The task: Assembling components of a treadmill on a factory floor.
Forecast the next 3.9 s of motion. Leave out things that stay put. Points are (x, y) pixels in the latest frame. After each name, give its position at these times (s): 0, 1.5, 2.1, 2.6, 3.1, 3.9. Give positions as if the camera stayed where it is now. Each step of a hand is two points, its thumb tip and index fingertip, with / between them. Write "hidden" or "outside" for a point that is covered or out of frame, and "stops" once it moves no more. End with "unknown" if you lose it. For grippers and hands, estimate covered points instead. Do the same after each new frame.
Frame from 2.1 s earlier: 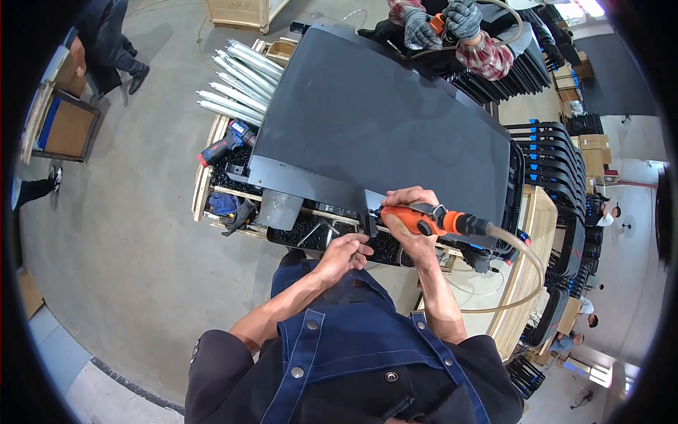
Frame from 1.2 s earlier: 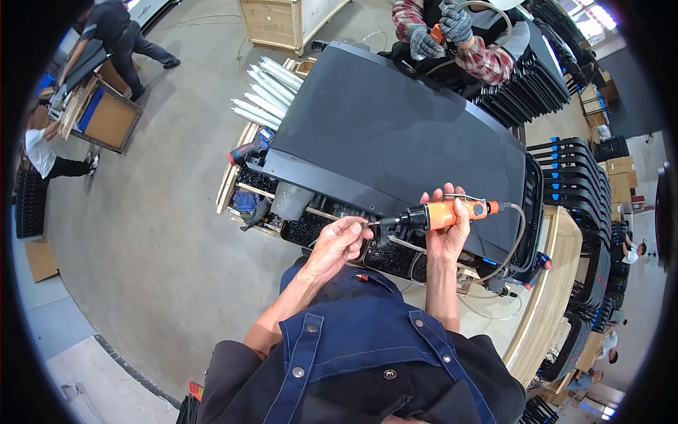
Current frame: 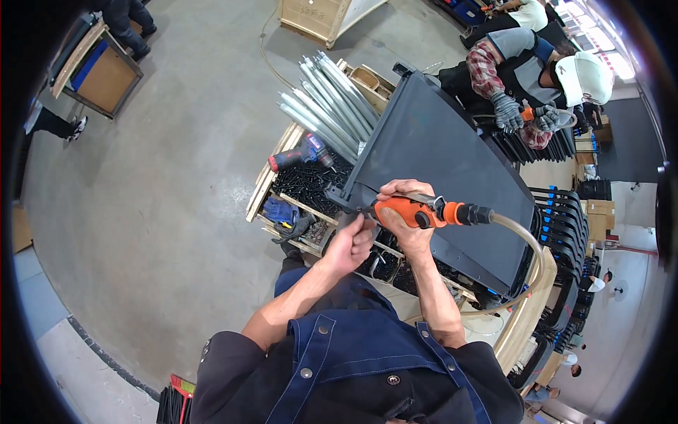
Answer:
orange pneumatic screwdriver: (421, 213) (471, 281) (492, 323) (482, 334) (495, 350) (469, 305)
left hand: (359, 214)/(370, 224) (372, 278)/(373, 271) (386, 270)/(384, 268) (383, 271)/(382, 270) (373, 263)/(374, 260) (404, 332)/(397, 327)
right hand: (380, 209)/(401, 188) (453, 277)/(472, 259) (483, 319)/(489, 312) (476, 329)/(481, 325) (492, 343)/(497, 344) (468, 305)/(471, 300)

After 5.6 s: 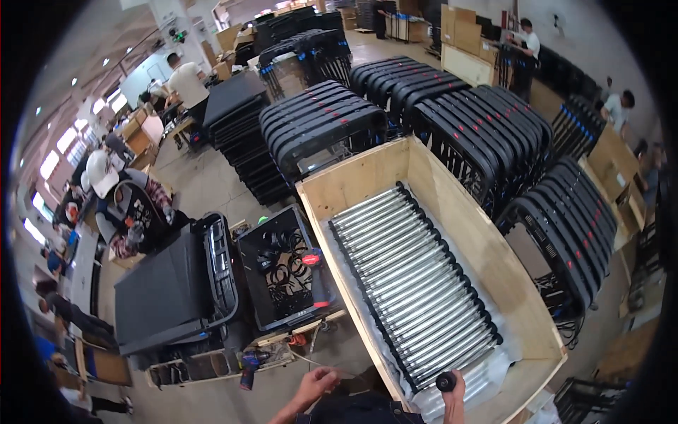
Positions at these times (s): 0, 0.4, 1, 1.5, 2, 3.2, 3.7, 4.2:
steel roller with black pulley: (446, 384) (310, 341) (211, 360) (218, 325) (226, 313) (186, 311) (196, 222) (184, 230)
small black drive belt loop: hidden hidden hidden (308, 243) (225, 283) (219, 261) (232, 194) (188, 212)
left hand: (334, 374)/(338, 372) (323, 375)/(327, 360) (204, 362)/(222, 365) (212, 325)/(225, 325) (221, 308)/(229, 302) (209, 260)/(212, 262) (187, 239)/(185, 236) (177, 238)/(172, 234)
right hand: (454, 371)/(453, 372) (353, 400)/(351, 385) (283, 272)/(285, 269) (303, 246)/(309, 247) (230, 276)/(229, 278) (214, 271)/(217, 261) (219, 189)/(233, 195) (178, 217)/(193, 216)

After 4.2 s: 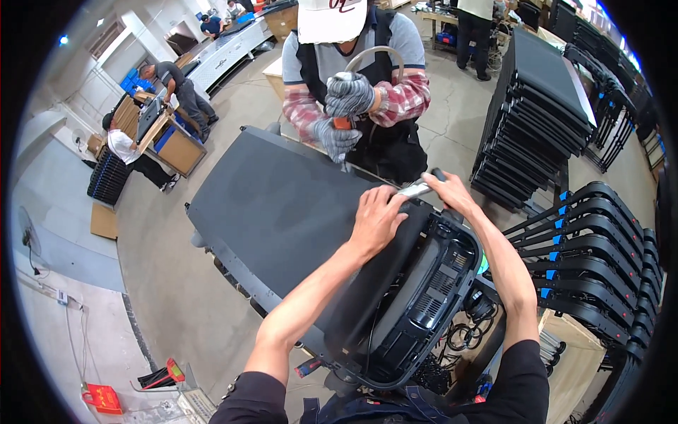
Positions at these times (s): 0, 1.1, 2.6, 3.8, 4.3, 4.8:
steel roller with black pulley: (411, 192) (330, 353) (341, 368) (335, 361) (291, 345) (290, 340)
small black drive belt loop: (440, 177) (424, 199) (442, 230) (444, 222) (412, 209) (390, 196)
wide dark treadmill running belt: (297, 223) (308, 238) stops
left hand: (402, 217)/(402, 205) (330, 359)/(328, 357) (336, 374)/(332, 371) (334, 366)/(329, 363) (297, 349)/(293, 347) (296, 345)/(287, 336)
right hand: (425, 177)/(435, 181) (425, 191)/(431, 199) (445, 242)/(452, 255) (444, 236)/(458, 228) (408, 216)/(417, 213) (390, 205)/(413, 180)

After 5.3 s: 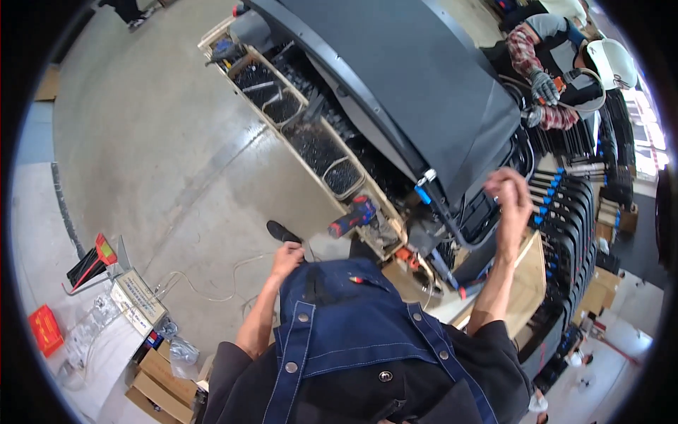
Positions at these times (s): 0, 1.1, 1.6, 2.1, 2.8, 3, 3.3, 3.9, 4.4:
small metal bolt: hidden hidden hidden hidden hidden hidden hidden (195, 14) outside
left hand: (301, 249)/(299, 247) (219, 233)/(220, 235) (211, 228)/(214, 228) (184, 193)/(187, 194) (129, 153)/(133, 156) (129, 131)/(133, 135) (122, 105)/(124, 110) (197, 9)/(199, 18) outside
right hand: (502, 180)/(497, 170) (368, 225)/(365, 225) (341, 208)/(342, 208) (261, 137)/(265, 140) (246, 83)/(254, 83) (263, 88)/(270, 91) (260, 78)/(261, 83) (198, 13)/(199, 15) outside

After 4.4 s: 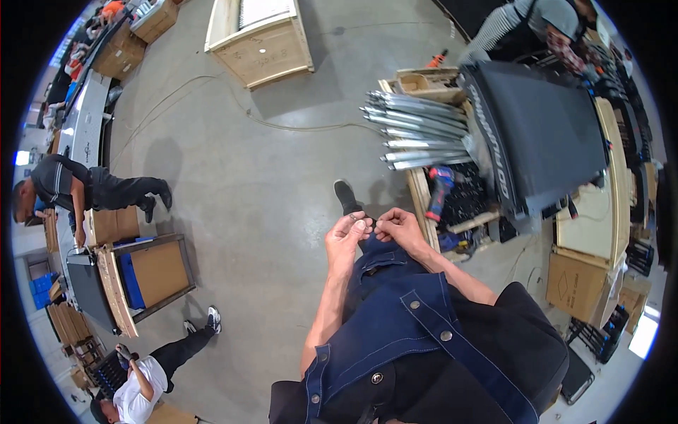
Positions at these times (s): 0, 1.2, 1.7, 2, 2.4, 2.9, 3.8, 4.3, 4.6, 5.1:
small metal bolt: (370, 223) (351, 12) outside outside outside (503, 4) (554, 58) (568, 67) (571, 70) (584, 83)
left hand: (360, 218)/(362, 213) (350, 13)/(349, 16) outside outside outside (502, 2)/(502, 5) (554, 57)/(553, 59) (569, 66)/(567, 66) (571, 70)/(569, 70) (585, 84)/(583, 84)
right hand: (379, 222)/(380, 222) (355, 11)/(355, 14) outside/(401, 1) outside outside (513, 6)/(511, 10) (538, 100)/(535, 103) (519, 95)/(515, 100) (523, 97)/(518, 102) (514, 93)/(511, 98)

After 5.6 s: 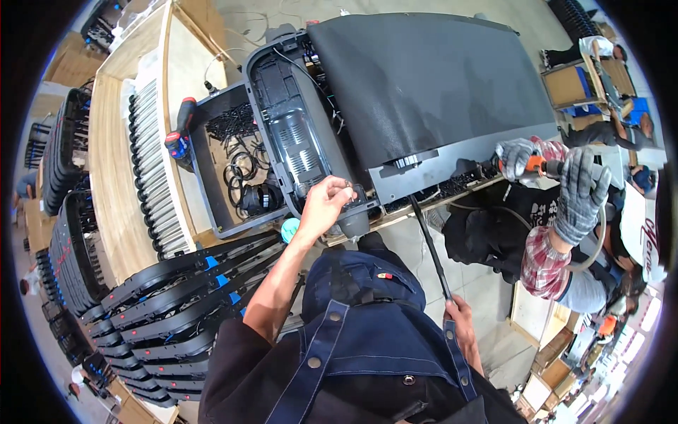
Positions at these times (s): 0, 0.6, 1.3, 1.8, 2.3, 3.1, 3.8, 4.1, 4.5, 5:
long black pry bar: (432, 250) (470, 273) (391, 97) (383, 185) (395, 185) (411, 140) (404, 156) (432, 157) (396, 222) (367, 229)
small metal bolt: (351, 191) (354, 191) (351, 193) (351, 197) (351, 193) (352, 194) (344, 193) (340, 207) (354, 214) hidden
left hand: (350, 191)/(349, 187) (353, 193)/(352, 190) (351, 199)/(348, 195) (351, 201)/(347, 199) (353, 198)/(350, 196) (354, 199)/(351, 198) (344, 199)/(343, 198) (338, 212)/(335, 204) (350, 222)/(351, 214) (343, 220)/(346, 212)
right hand: (448, 303)/(446, 296) (444, 377)/(450, 350) (440, 149)/(432, 124) (441, 197)/(421, 177) (439, 208)/(420, 181) (445, 183)/(430, 152) (446, 194)/(438, 164) (450, 228)/(446, 217) (417, 273)/(425, 275) (404, 275)/(409, 264)

